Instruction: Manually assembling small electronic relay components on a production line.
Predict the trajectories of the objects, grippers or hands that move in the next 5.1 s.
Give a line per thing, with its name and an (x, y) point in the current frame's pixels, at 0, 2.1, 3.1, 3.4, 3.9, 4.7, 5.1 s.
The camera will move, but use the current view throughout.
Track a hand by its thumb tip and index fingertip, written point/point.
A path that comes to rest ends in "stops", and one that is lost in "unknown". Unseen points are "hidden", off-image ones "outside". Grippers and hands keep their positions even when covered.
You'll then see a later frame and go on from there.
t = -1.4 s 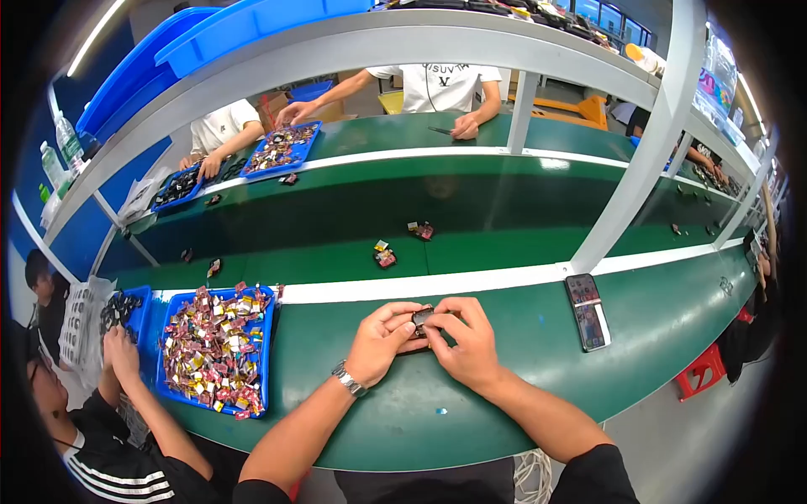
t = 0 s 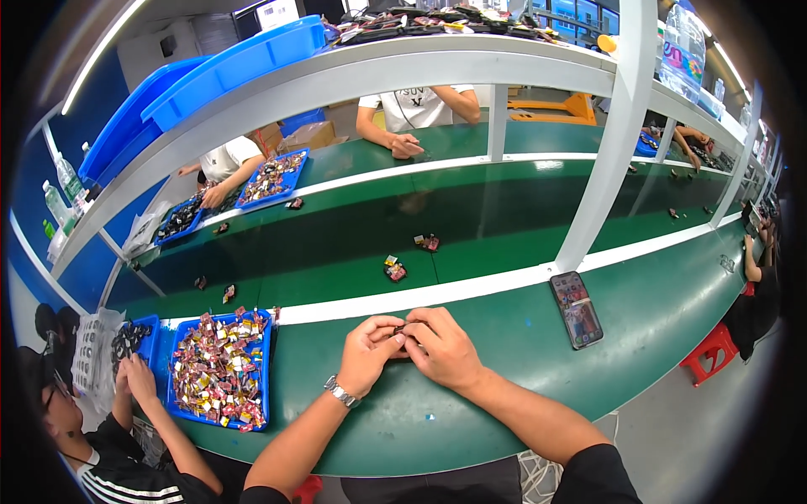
black component housing with red circuit board: (402, 330) (406, 258) stops
black component housing with red circuit board: (395, 268) (397, 332) stops
left hand: (400, 334)/(402, 320) (384, 333)/(389, 314) (385, 335)/(391, 318) (388, 343)/(394, 319) (387, 341)/(393, 323) (383, 337)/(390, 322) (382, 335)/(385, 321)
right hand: (411, 338)/(410, 326) (404, 338)/(397, 320) (404, 342)/(399, 334) (402, 340)/(402, 335) (400, 346)/(399, 344) (396, 343)/(391, 333) (395, 342)/(390, 332)

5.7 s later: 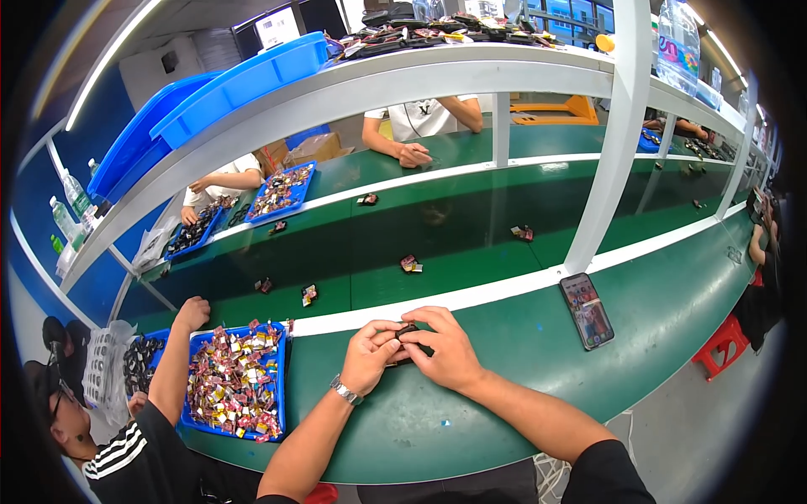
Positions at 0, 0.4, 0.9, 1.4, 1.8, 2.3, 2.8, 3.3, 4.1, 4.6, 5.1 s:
black component housing with red circuit board: (411, 265) (411, 265) (411, 265) (411, 265) (411, 265) (411, 265) (411, 265) (411, 265) (499, 244) (505, 254) (510, 255)
black component housing with red circuit board: (407, 334) (404, 332) (407, 333) (405, 332) (410, 333) (408, 333) (410, 333) (390, 354) stops
black component housing with red board and yellow battery: (522, 233) (522, 233) (522, 233) (522, 233) (522, 233) (522, 233) (522, 233) (522, 233) (607, 237) (629, 238) (601, 267)
black component housing with red board and yellow battery: (309, 294) (309, 294) (309, 294) (309, 294) (309, 294) (309, 294) (309, 294) (403, 279) stops
left hand: (397, 341)/(397, 326) (394, 339)/(393, 326) (396, 340)/(398, 327) (394, 339)/(396, 325) (400, 339)/(404, 324) (403, 339)/(404, 325) (406, 338)/(407, 325) (388, 272)/(387, 266) (464, 250)/(458, 246) (471, 250)/(474, 253) (385, 309)/(386, 295)
right hand: (411, 346)/(406, 338) (408, 346)/(403, 339) (410, 345)/(408, 338) (411, 345)/(403, 334) (415, 335)/(414, 325) (414, 335)/(413, 327) (415, 338)/(413, 329) (609, 256)/(607, 251) (578, 226)/(583, 213) (618, 251)/(627, 231) (600, 288)/(598, 252)

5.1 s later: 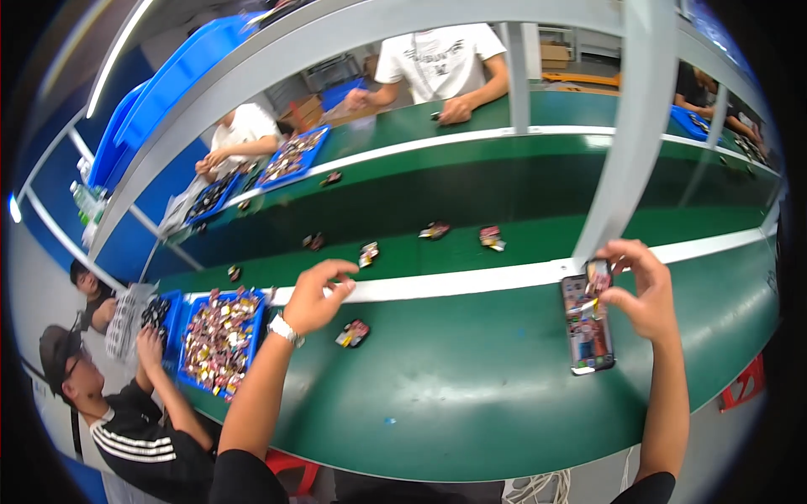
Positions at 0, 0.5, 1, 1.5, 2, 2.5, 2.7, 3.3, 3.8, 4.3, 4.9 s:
black component housing with red circuit board: (354, 334) (345, 337) (330, 333) (523, 194) (491, 213) stops
black component housing with red board and yellow battery: (598, 276) (401, 355) (377, 375) stops
black component housing with red board and yellow battery: (368, 255) (368, 255) (368, 255) (368, 255) (371, 255) (304, 327) (299, 327) (318, 320) (332, 323) stops
left hand: (351, 287)/(356, 271) (360, 353)/(358, 314) (364, 348)/(364, 308) (361, 316)/(363, 297) (357, 313)/(362, 302) (351, 300)/(367, 294) (357, 308)/(373, 295) (360, 317)/(370, 295) (363, 320)/(370, 303) (356, 318)/(365, 302) (356, 317)/(363, 302)
right hand: (604, 297)/(608, 248) (417, 368)/(404, 330) (391, 326)/(399, 302) (543, 189)/(553, 187) (413, 244)/(438, 226) (370, 329)/(357, 290) (367, 335)/(354, 316) (373, 320)/(370, 315) (367, 331)/(367, 327) (367, 325)/(365, 319) (364, 327)/(359, 316)

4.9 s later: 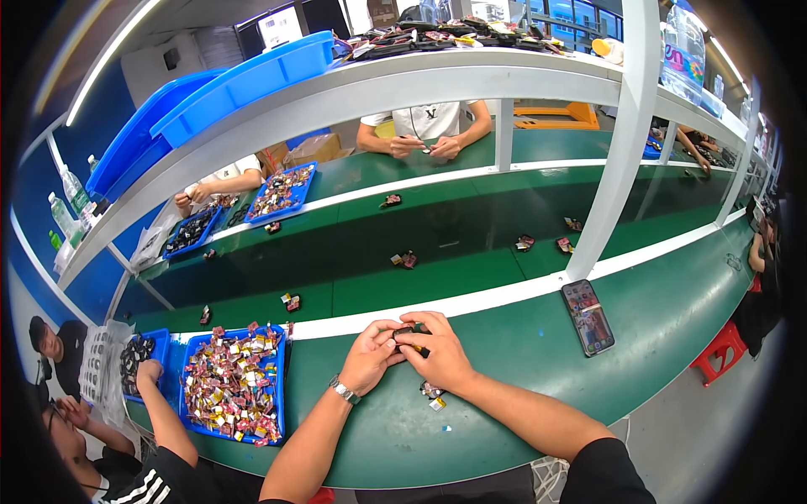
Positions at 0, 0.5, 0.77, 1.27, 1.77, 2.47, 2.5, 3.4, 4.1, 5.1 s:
black component housing with red board and yellow battery: (409, 334) (403, 337) (406, 336) (400, 337) (394, 336) (402, 339) (401, 339) (386, 338) (387, 326) (444, 271)
black component housing with red circuit board: (405, 260) (405, 260) (405, 260) (405, 260) (405, 260) (405, 260) (405, 260) (405, 260) (405, 260) (405, 334)
right hand: (405, 348)/(399, 337) (403, 347)/(395, 338) (401, 346)/(394, 339) (405, 337)/(403, 331) (403, 340)/(402, 331) (403, 338)/(405, 327) (404, 337)/(405, 326) (404, 340)/(402, 334) (398, 332)/(397, 314) (439, 333)/(423, 295)

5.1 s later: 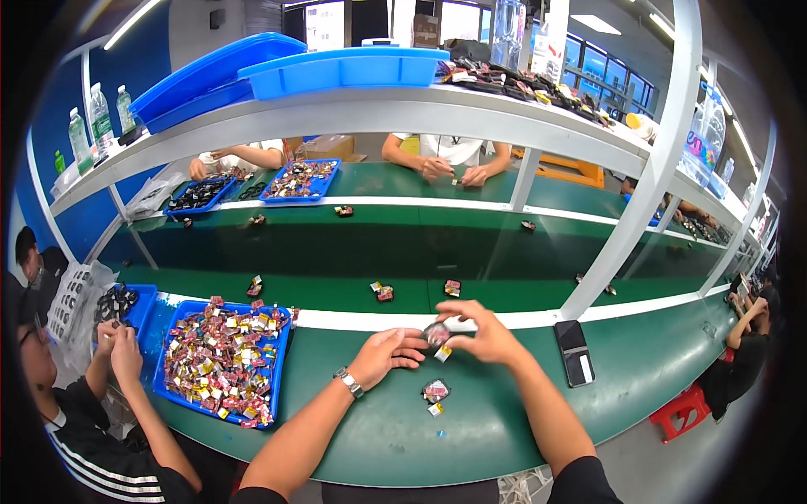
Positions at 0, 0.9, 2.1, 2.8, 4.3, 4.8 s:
black component housing with red circuit board: (438, 335) (433, 344) (447, 342) (444, 339) (403, 286) (434, 287)
black component housing with red board and yellow battery: (382, 292) (382, 292) (382, 292) (382, 292) (382, 292) (448, 313)
left hand: (404, 332)/(419, 333) (408, 348)/(420, 339) (408, 352)/(416, 340) (401, 350)/(410, 338) (386, 331)/(387, 314) (391, 329)/(400, 325)
right hand: (449, 344)/(442, 306) (426, 360)/(425, 355) (416, 361)/(413, 352) (414, 359)/(408, 350) (403, 299)/(414, 277) (446, 321)/(455, 296)

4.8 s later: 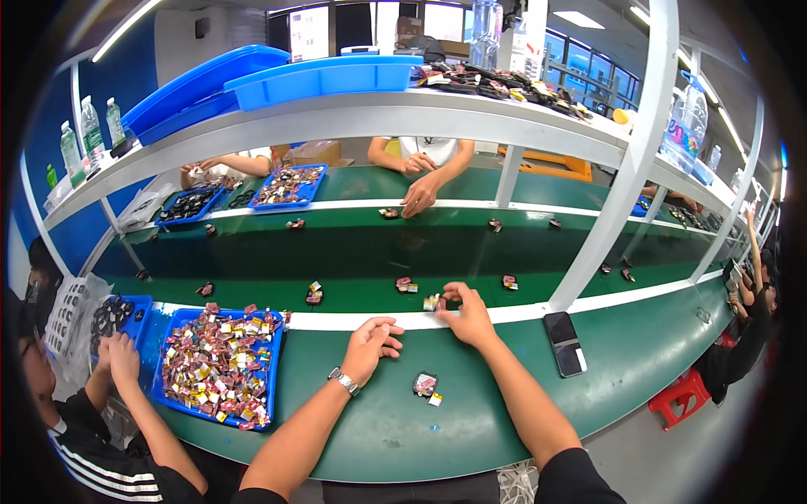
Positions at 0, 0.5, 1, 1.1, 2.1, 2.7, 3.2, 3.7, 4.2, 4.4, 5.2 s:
black component housing with red board and yellow battery: (439, 304) (411, 337) (411, 339) (415, 340) (422, 339) (421, 339) (420, 337) (412, 337) (411, 337) (414, 340) hidden
left hand: (387, 326)/(396, 322) (397, 334)/(409, 326) (399, 339)/(405, 328) (401, 338)/(406, 328) (402, 342)/(408, 331) (402, 343)/(405, 332) (399, 342)/(403, 330) (397, 339)/(401, 327) (399, 340)/(402, 331) (399, 342)/(402, 332) (377, 326)/(376, 327)
right hand: (441, 316)/(449, 291) (414, 343)/(415, 330) (415, 347)/(412, 339) (417, 348)/(414, 341) (411, 349)/(411, 344) (410, 350)/(407, 343) (409, 350)/(403, 341) (410, 345)/(411, 335) (410, 345)/(410, 332) (410, 344)/(410, 332) (392, 299)/(404, 285)

